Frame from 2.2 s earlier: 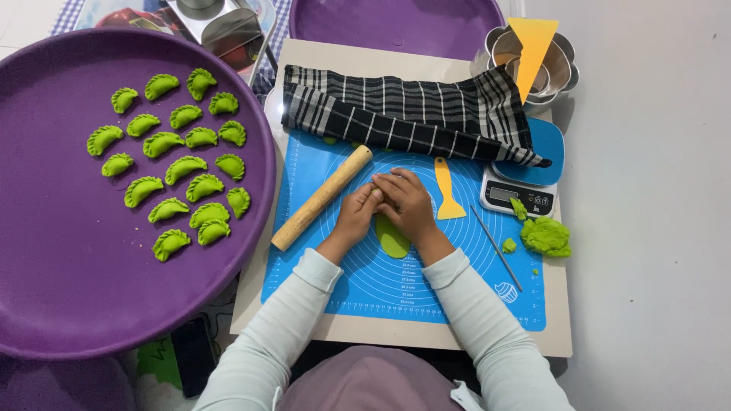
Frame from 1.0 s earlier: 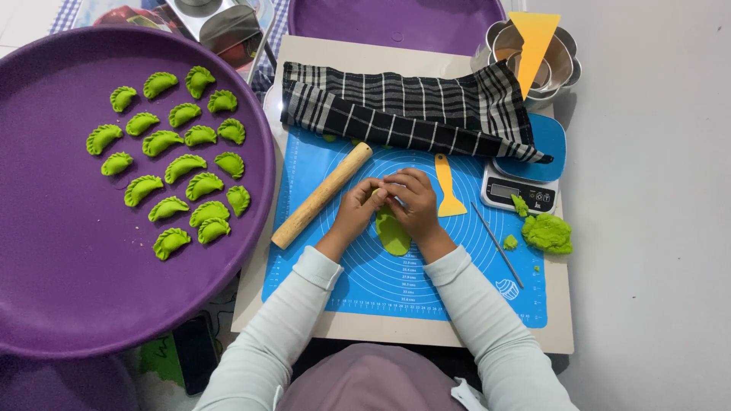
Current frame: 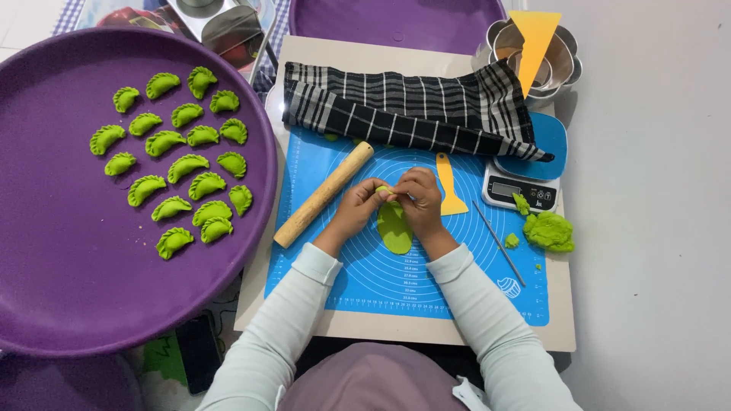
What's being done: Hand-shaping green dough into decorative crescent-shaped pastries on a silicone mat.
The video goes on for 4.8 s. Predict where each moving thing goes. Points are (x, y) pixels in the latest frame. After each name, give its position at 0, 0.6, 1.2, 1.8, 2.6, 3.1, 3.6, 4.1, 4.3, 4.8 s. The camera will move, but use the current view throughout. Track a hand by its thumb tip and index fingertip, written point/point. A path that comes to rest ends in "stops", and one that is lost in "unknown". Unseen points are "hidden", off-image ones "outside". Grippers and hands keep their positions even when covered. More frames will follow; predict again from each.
small green dough ball: (386, 192) (371, 186) (368, 185) (364, 183) (356, 186) (380, 186) (385, 192) (388, 186) (376, 183) (384, 189)
left hand: (389, 188)/(394, 189) (373, 185)/(380, 192) (368, 182)/(378, 186) (375, 186)/(372, 176) (365, 177)/(373, 191) (375, 182)/(391, 176) (378, 184)/(395, 194) (395, 196)/(394, 183) (376, 183)/(382, 176) (380, 190)/(392, 187)
right hand: (385, 193)/(391, 189) (420, 176)/(421, 177) (539, 235)/(546, 234) (534, 231)/(536, 231) (542, 225)/(546, 233) (406, 207)/(409, 199) (378, 191)/(380, 182) (393, 182)/(384, 183) (384, 189)/(377, 173) (385, 190)/(379, 179)

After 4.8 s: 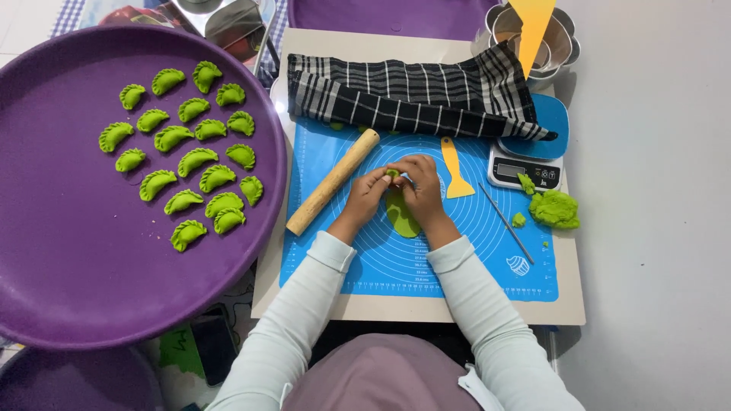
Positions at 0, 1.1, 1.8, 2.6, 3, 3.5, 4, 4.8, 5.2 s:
small green dough ball: (393, 174) (385, 167) (386, 170) (387, 168) (391, 172) (390, 172) (398, 179) (411, 209) (408, 208)
right hand: (394, 174)/(388, 164) (588, 181)/(592, 165) (537, 178)/(544, 168) (443, 263)/(446, 217) (471, 288)/(486, 245) (389, 193)/(395, 159) (389, 183)/(388, 166) (407, 211)/(407, 194) (404, 212)/(404, 201)

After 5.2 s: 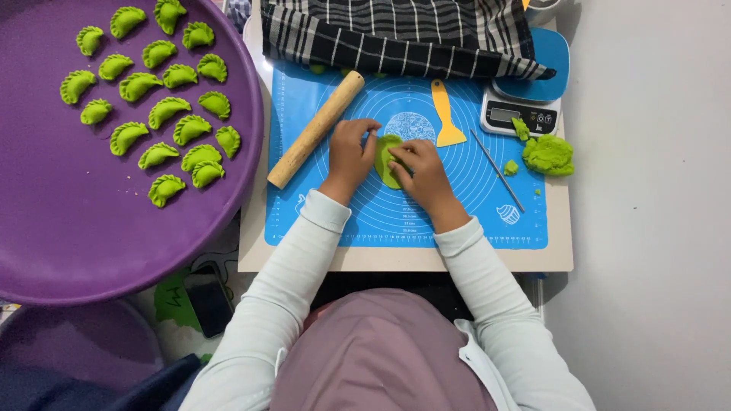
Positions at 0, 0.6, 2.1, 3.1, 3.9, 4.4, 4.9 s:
flat green dough wrapper: (388, 161) (392, 167) (397, 170) (367, 130) (379, 135) (383, 139) (376, 126)
left hand: (372, 131)/(381, 128) (387, 150)/(385, 142) (395, 170)/(410, 144) (365, 118)/(365, 108) (376, 130)/(386, 124) (377, 127)/(389, 130) (381, 133)/(382, 114)
right hand: (390, 163)/(390, 150) (389, 163)/(394, 152) (412, 150)/(413, 148) (395, 144)/(378, 131) (382, 129)/(386, 123) (382, 127)/(386, 122) (381, 141)/(385, 138)

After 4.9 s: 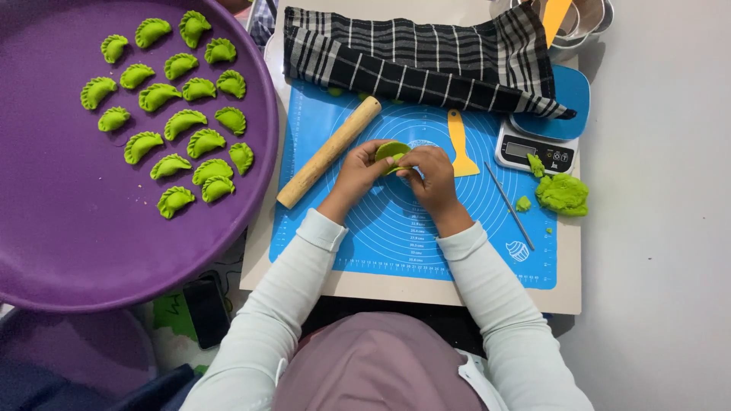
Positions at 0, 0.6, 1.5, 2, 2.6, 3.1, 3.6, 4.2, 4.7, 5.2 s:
flat green dough wrapper: (392, 155) (401, 168) (404, 164) (409, 168) (410, 158) (407, 158) (404, 158) (403, 174) (405, 173) (406, 165)
left hand: (395, 159)/(398, 140) (398, 172)/(411, 154) (399, 162)/(412, 148) (401, 172)/(411, 150) (402, 156)/(408, 149) (398, 153)/(403, 144) (397, 153)/(401, 149) (398, 170)/(396, 157) (396, 165)/(391, 164) (410, 179)/(414, 177)
right hand: (395, 168)/(399, 165) (400, 156)/(406, 154) (407, 154)/(404, 147) (407, 162)/(413, 160) (416, 151)/(420, 151) (413, 150)/(415, 151) (414, 148)/(409, 137) (406, 164)/(409, 161) (410, 159)/(412, 163) (454, 145)/(464, 135)

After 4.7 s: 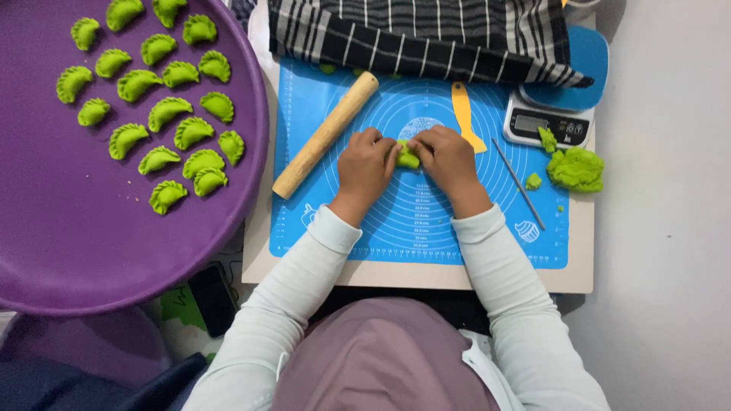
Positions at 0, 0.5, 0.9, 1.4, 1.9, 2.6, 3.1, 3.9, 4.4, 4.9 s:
small yellow plastic scraper with handle: (464, 118) (462, 113) (462, 111) (455, 117) (448, 118) (449, 128) (443, 137) (431, 148) (438, 136) (446, 137)
left hand: (397, 148)/(392, 148) (412, 163)/(416, 160) (417, 175)/(418, 161) (421, 193)/(418, 162) (418, 177)/(418, 161) (409, 164)/(417, 151) (403, 168)/(414, 143) (400, 161)/(413, 144) stops
right hand: (411, 140)/(414, 145) (458, 123)/(469, 111) (459, 124)/(471, 109) (462, 131)/(471, 111) (460, 130)/(461, 118) (440, 131)/(458, 116) (429, 142)/(453, 116) (419, 146)/(424, 141) (425, 134)/(426, 123) (433, 139)/(428, 126)

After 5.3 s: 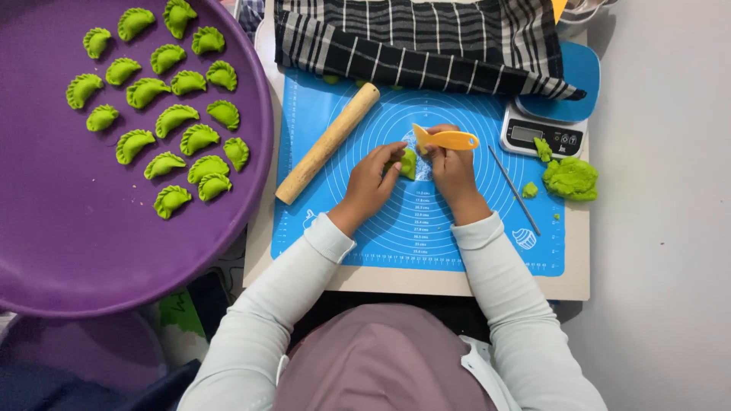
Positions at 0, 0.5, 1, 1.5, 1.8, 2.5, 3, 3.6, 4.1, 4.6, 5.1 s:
small yellow plastic scraper with handle: (443, 139) (434, 140) (429, 141) (420, 142) (426, 145) (418, 148) (421, 129) (401, 147) (415, 143) (401, 154) (421, 132)
left hand: (396, 164)/(406, 145) (384, 160)/(402, 137) (386, 160)/(403, 138) (383, 156)/(396, 133) (381, 156)/(379, 124) (381, 159)/(365, 120) (376, 164)/(382, 134) (376, 167)/(381, 157) (376, 167)/(380, 164) stops
right hand: (427, 141)/(431, 130) (421, 145)/(421, 140) (417, 147)/(416, 142) (414, 146)/(414, 150) (419, 141)/(414, 149) (415, 146)/(409, 151) (415, 133)/(413, 140) (397, 139)/(393, 150) (408, 137)/(402, 145) (387, 155)/(388, 157) (407, 131)/(407, 136)

